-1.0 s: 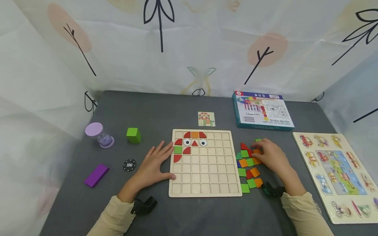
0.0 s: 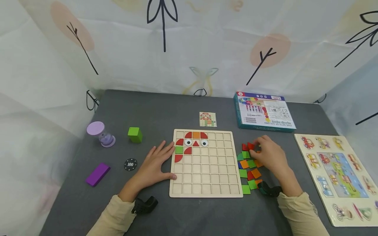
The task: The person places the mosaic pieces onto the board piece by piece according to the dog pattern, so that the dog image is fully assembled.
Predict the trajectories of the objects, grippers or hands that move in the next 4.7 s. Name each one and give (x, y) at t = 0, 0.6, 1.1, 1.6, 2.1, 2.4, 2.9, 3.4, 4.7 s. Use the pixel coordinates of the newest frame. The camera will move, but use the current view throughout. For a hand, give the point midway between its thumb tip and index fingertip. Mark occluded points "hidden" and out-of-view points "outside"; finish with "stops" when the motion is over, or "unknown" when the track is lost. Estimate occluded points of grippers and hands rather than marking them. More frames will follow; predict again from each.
red quarter-circle tile: (251, 146) (190, 158) stops
red quarter-circle tile: (245, 147) (245, 147) (245, 147) (244, 147) (244, 147) (244, 145) (209, 149) (204, 151) (204, 151)
right hand: (248, 150) (188, 159) (187, 158) (239, 145) (242, 148) (239, 147) (204, 150) (199, 152) (262, 164)

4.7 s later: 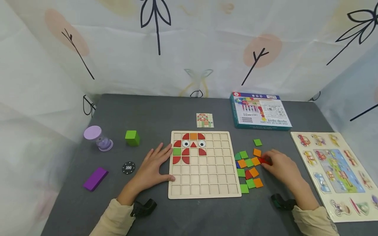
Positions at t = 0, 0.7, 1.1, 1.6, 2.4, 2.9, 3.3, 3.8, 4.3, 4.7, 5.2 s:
red quarter-circle tile: (262, 160) (212, 160) (202, 161) stops
orange square tile: (257, 153) (257, 153) (257, 153) (257, 153) (257, 153) (226, 153) (197, 159) (195, 160) stops
green square tile: (243, 155) (243, 155) (243, 155) (243, 155) (243, 155) (243, 155) (243, 155) (243, 155) (243, 155) (243, 154) (219, 159)
right hand: (259, 163) (208, 162) (199, 164) (198, 160) (251, 153) (221, 155) (190, 160) (189, 161) (238, 153) (239, 156) (215, 161)

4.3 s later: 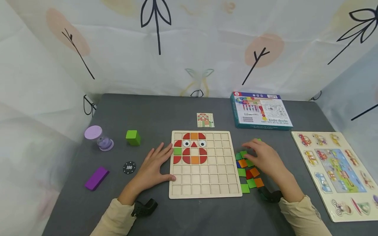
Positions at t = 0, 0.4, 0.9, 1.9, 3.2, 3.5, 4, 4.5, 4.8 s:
green square tile: (243, 154) (244, 154) (220, 159) (195, 169) stops
green square tile: (258, 142) (258, 142) (258, 142) (258, 142) (215, 160) (198, 177) stops
right hand: (239, 153) (240, 155) (216, 161) (198, 164) (212, 163) (196, 180) (193, 181) (231, 160) (244, 160)

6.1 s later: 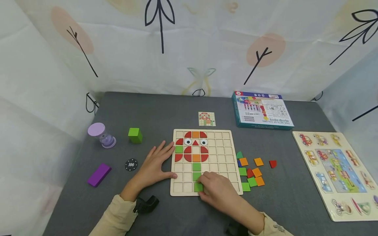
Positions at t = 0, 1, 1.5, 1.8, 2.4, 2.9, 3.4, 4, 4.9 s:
orange square tile: (244, 162) (244, 161) (244, 162) (234, 163) (206, 167) stops
orange square tile: (259, 162) (259, 162) (259, 162) (259, 162) (259, 162) (258, 161) (258, 161) (221, 168) (207, 176)
right hand: (195, 189) (236, 162) (238, 164) (228, 166) (200, 169) (236, 159) (252, 163) (216, 170) (202, 177)

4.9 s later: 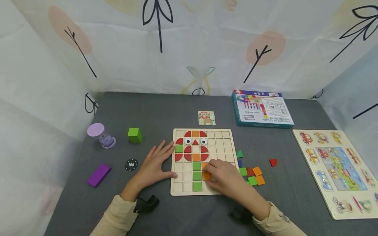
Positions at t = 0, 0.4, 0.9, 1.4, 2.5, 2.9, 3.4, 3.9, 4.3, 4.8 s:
orange square tile: (258, 171) (257, 171) (257, 171) (249, 164) (215, 166) stops
orange square tile: (260, 180) (260, 180) (260, 180) (260, 180) (260, 180) (260, 180) (260, 179) (239, 172) (218, 174) (216, 175)
right hand: (203, 177) (236, 169) (254, 173) (245, 166) (211, 168) (231, 169) (254, 182) (234, 175) (212, 177) (210, 177)

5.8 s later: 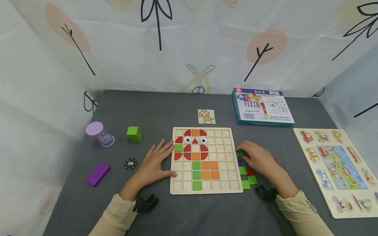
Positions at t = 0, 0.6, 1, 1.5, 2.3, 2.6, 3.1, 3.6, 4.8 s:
dark green quarter-circle tile: (239, 154) (237, 157) (224, 164) stops
green square tile: (243, 170) (243, 170) (243, 170) (243, 170) (243, 170) (243, 170) (226, 174) stops
right hand: (237, 155) (230, 160) (217, 166) (216, 167) (242, 173) (240, 173) (223, 176) (221, 177) (239, 185)

